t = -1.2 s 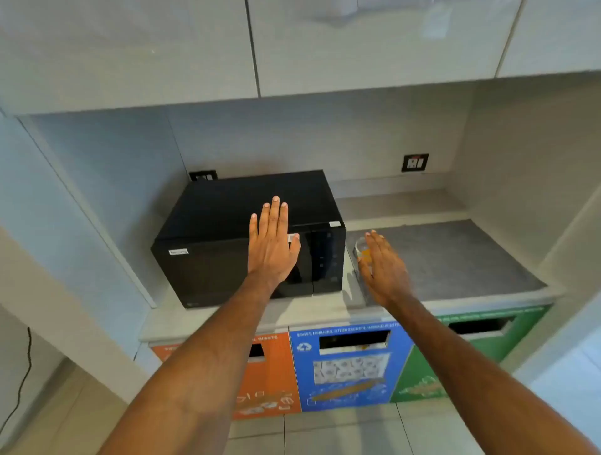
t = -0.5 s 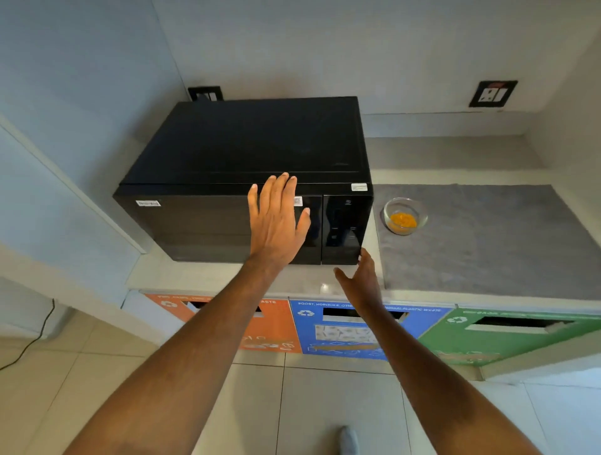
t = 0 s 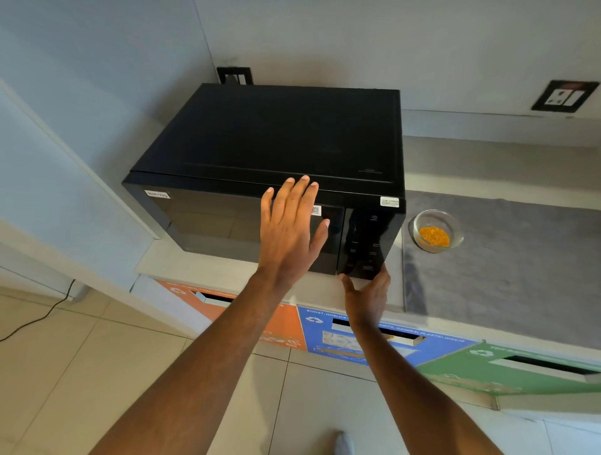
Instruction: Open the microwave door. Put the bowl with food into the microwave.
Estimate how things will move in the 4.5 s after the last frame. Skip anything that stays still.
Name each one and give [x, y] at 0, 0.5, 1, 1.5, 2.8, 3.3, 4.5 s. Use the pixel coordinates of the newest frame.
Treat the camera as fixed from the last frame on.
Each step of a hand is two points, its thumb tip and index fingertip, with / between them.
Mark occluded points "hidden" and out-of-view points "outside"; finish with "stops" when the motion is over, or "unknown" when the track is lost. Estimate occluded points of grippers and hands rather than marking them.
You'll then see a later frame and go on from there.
black microwave door: [239, 225] [239, 227] [228, 252] [204, 283] [132, 277] stops
glass bowl with yellow food: [437, 232] [437, 232] [437, 232] [437, 232] [437, 232] [443, 230] [357, 327]
left hand: [322, 215]/[309, 185] [322, 227]/[309, 194] [266, 240]/[287, 248] [187, 287]/[146, 250] [431, 278]/[421, 279] [433, 233]/[424, 227] [335, 328]/[333, 314]
right hand: [342, 277]/[377, 263] [342, 274]/[374, 266] [371, 245]/[401, 213] [335, 241]/[362, 201] [458, 263]/[467, 260] [459, 240]/[450, 236] [374, 334]/[368, 339]

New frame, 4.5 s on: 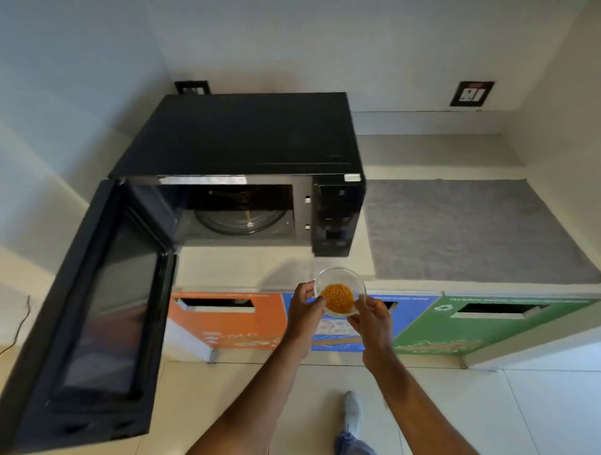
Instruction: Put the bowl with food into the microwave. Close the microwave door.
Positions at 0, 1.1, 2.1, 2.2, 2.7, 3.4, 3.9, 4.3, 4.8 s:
black microwave door: [101, 305] [101, 305] [101, 305] [101, 305] [101, 305] [148, 298] [217, 244] [224, 228] [224, 222]
glass bowl with yellow food: [339, 292] [235, 208] [228, 200] [228, 200] [228, 200] [228, 200] [228, 200] hidden hidden
left hand: [321, 298]/[316, 286] [223, 210]/[227, 204] [218, 215]/[211, 210] [218, 226]/[211, 220] [194, 273]/[179, 253] [152, 275]/[109, 254] [268, 248]/[255, 223] [296, 215]/[281, 183] [296, 204]/[283, 171]
right hand: [355, 296]/[350, 302] [255, 206]/[249, 211] [257, 209]/[261, 205] [258, 219]/[263, 215] [272, 256]/[279, 247] [303, 211]/[325, 179] [325, 207]/[338, 178] [318, 204]/[340, 176] [309, 200]/[341, 179]

